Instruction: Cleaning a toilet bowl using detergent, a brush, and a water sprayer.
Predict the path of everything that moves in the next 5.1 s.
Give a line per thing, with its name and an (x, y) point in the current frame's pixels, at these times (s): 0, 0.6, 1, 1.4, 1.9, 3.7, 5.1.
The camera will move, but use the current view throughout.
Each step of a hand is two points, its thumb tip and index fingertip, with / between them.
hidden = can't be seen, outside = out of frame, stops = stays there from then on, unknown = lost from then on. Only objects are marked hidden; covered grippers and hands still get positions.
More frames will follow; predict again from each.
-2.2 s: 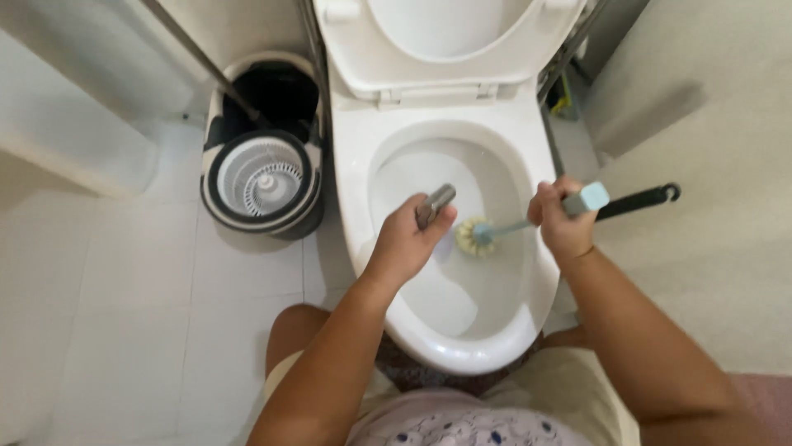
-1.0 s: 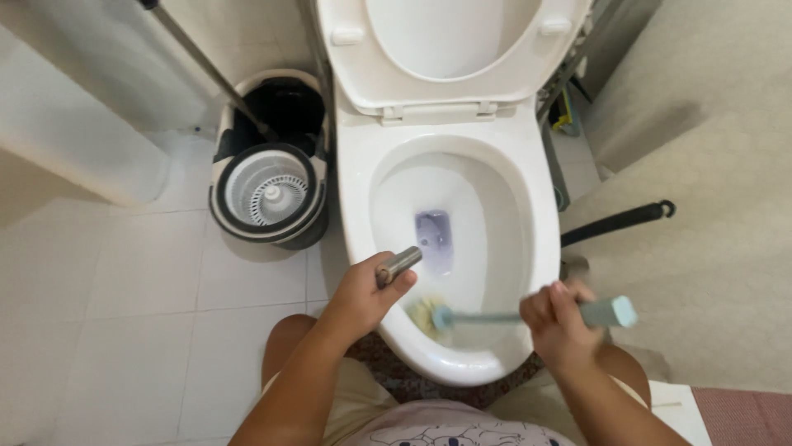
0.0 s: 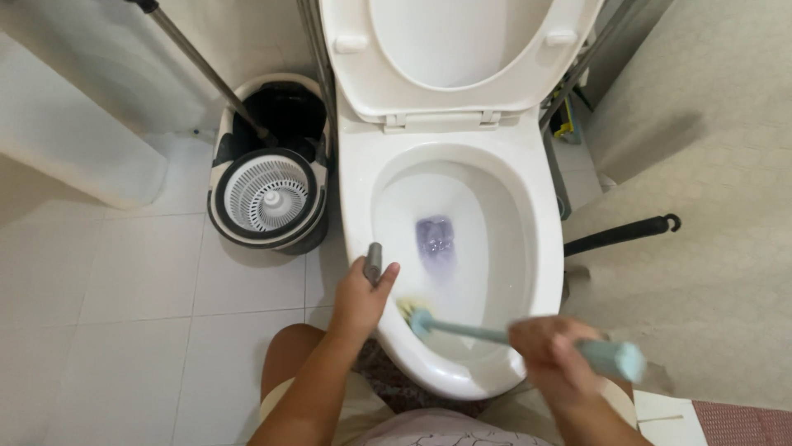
light blue toilet brush: (507, 337) (409, 229) (419, 161) (431, 154) (456, 137) (486, 193) (505, 296)
metal bidet sprayer with hose: (372, 266) (369, 271) (367, 210) (374, 200) (378, 221) (388, 223) (390, 214)
left hand: (398, 266)/(379, 276) (386, 264)/(376, 276) (375, 211)/(365, 216) (381, 214)/(369, 213) (378, 229)/(368, 226) (384, 226)/(377, 225) (386, 219)/(379, 217)
right hand: (555, 344)/(553, 358) (413, 201)/(419, 208) (421, 127)/(429, 139) (449, 108)/(455, 121) (477, 94)/(472, 106) (502, 155)/(504, 165) (475, 340)/(494, 345)

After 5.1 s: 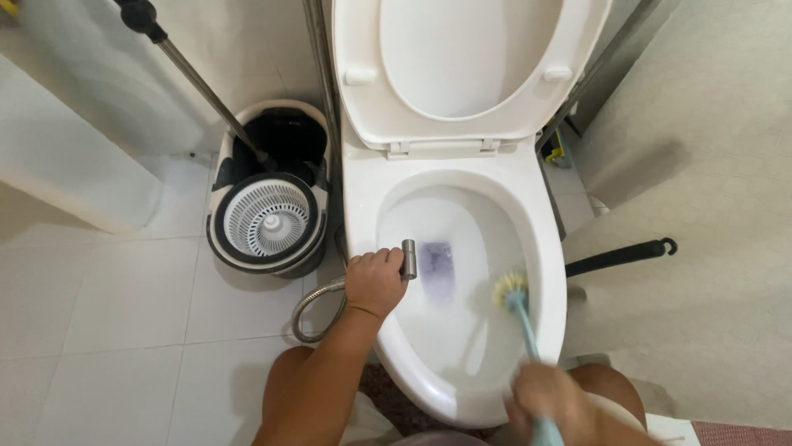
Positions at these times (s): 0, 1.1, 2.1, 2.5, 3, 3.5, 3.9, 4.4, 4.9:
light blue toilet brush: (531, 351) (502, 285) (495, 206) (473, 220) (539, 351) (462, 286) (495, 276) (457, 249) (439, 246)
right hand: (502, 399)/(523, 404) (482, 341)/(491, 338) (558, 176)/(548, 188) (537, 189)/(525, 207) (541, 375)/(555, 386) (469, 297)/(478, 298) (519, 284)/(522, 279) (489, 261)/(479, 251) (474, 264)/(476, 258)

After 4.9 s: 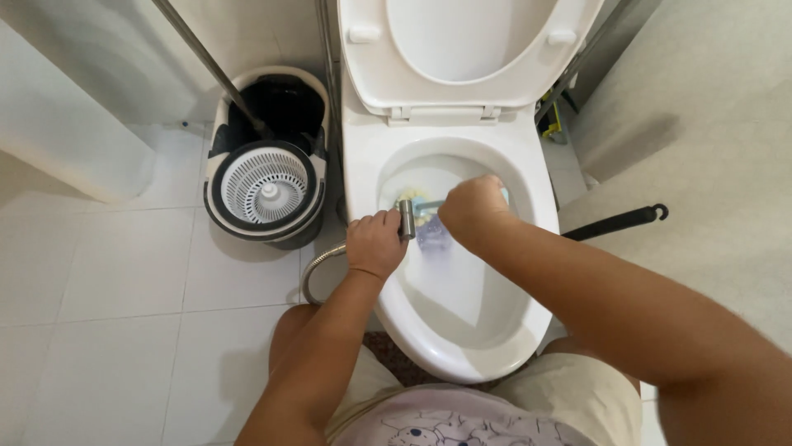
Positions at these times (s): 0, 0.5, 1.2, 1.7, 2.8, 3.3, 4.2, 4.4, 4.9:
light blue toilet brush: (445, 203) (443, 202) (439, 203) (446, 217) (466, 263) (470, 270) (464, 318) (449, 280) (480, 247)
right hand: (479, 220)/(481, 215) (458, 217)/(456, 204) (459, 202)/(461, 195) (467, 238)/(464, 223) (484, 285)/(481, 265) (480, 288)/(484, 286) (474, 326)/(462, 311) (457, 296)/(463, 302) (505, 266)/(494, 244)

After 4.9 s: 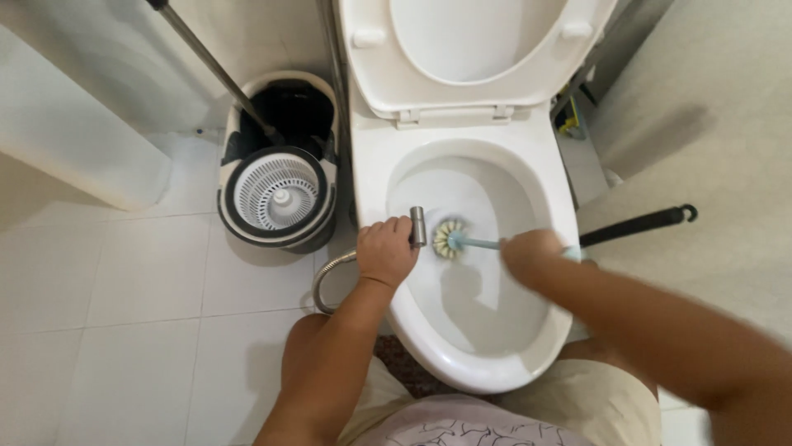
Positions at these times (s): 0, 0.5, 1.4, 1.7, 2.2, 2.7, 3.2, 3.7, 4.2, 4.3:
light blue toilet brush: (499, 247) (472, 222) (463, 263) (569, 292) (477, 248) (486, 252) (474, 273) (465, 277) (465, 252) (474, 246)
right hand: (526, 265)/(513, 243) (490, 225)/(495, 217) (505, 283)/(474, 270) (582, 287)/(562, 289) (505, 283)/(479, 249) (498, 269)/(486, 252) (476, 278)/(468, 272) (472, 288)/(468, 274) (481, 269)/(475, 249) (495, 271)/(484, 249)

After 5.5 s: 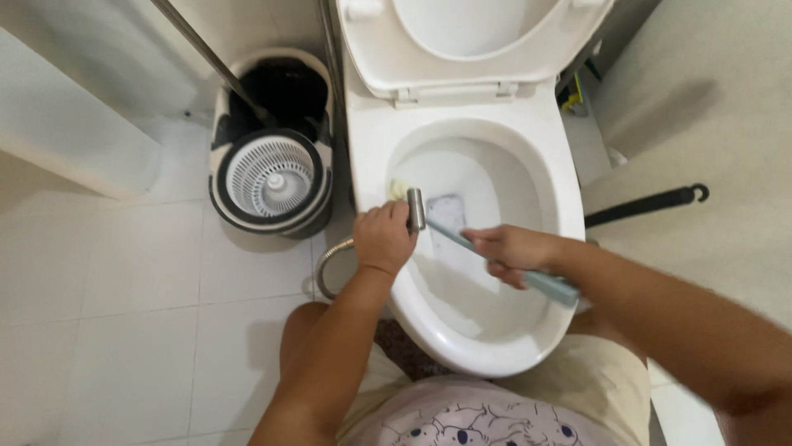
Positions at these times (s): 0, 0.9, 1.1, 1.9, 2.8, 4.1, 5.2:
light blue toilet brush: (476, 247) (497, 228) (481, 217) (492, 267) (491, 270) (479, 211) (477, 255)
metal bidet sprayer with hose: (413, 211) (417, 214) (421, 214) (436, 240) (424, 280) (435, 231) (431, 230)
left hand: (412, 221)/(404, 217) (412, 223)/(404, 221) (418, 219)/(411, 217) (424, 248)/(421, 246) (458, 272)/(433, 295) (452, 229)/(439, 240) (453, 222)/(439, 238)
right hand: (491, 255)/(470, 234) (522, 255)/(521, 237) (491, 239)/(489, 226) (515, 286)/(514, 269) (463, 269)/(467, 276) (487, 224)/(490, 229) (493, 285)/(485, 274)

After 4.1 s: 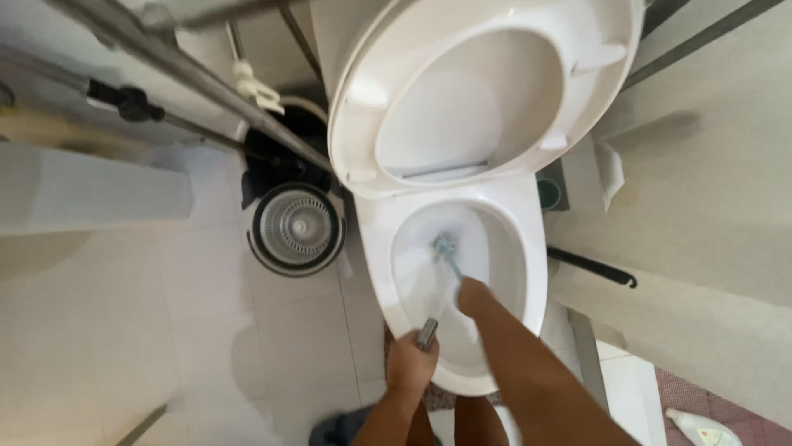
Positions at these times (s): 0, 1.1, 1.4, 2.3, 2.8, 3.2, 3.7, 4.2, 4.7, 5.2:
light blue toilet brush: (460, 276) (455, 319) (434, 340) (504, 343) (492, 368) (501, 337) (505, 279) (492, 332) (471, 349) (481, 367)
metal bidet sprayer with hose: (426, 336) (423, 338) (418, 347) (415, 366) (416, 369) (424, 368) (436, 389) (434, 384) (427, 378) (428, 378)
left hand: (435, 339)/(428, 338) (436, 338)/(428, 339) (433, 347)/(424, 348) (428, 360)/(420, 363) (428, 368)/(420, 368) (433, 369)/(425, 370) (438, 397)/(435, 384) (438, 393)/(431, 391) (432, 390)/(423, 388) (435, 390)/(425, 386)
right hand: (465, 290)/(467, 288) (462, 345)/(459, 330) (457, 370)/(449, 355) (516, 355)/(509, 339) (544, 352)/(526, 337) (536, 337)/(539, 321) (518, 331)/(527, 321) (513, 358)/(509, 347) (485, 382)/(484, 359) (496, 416)/(499, 406)

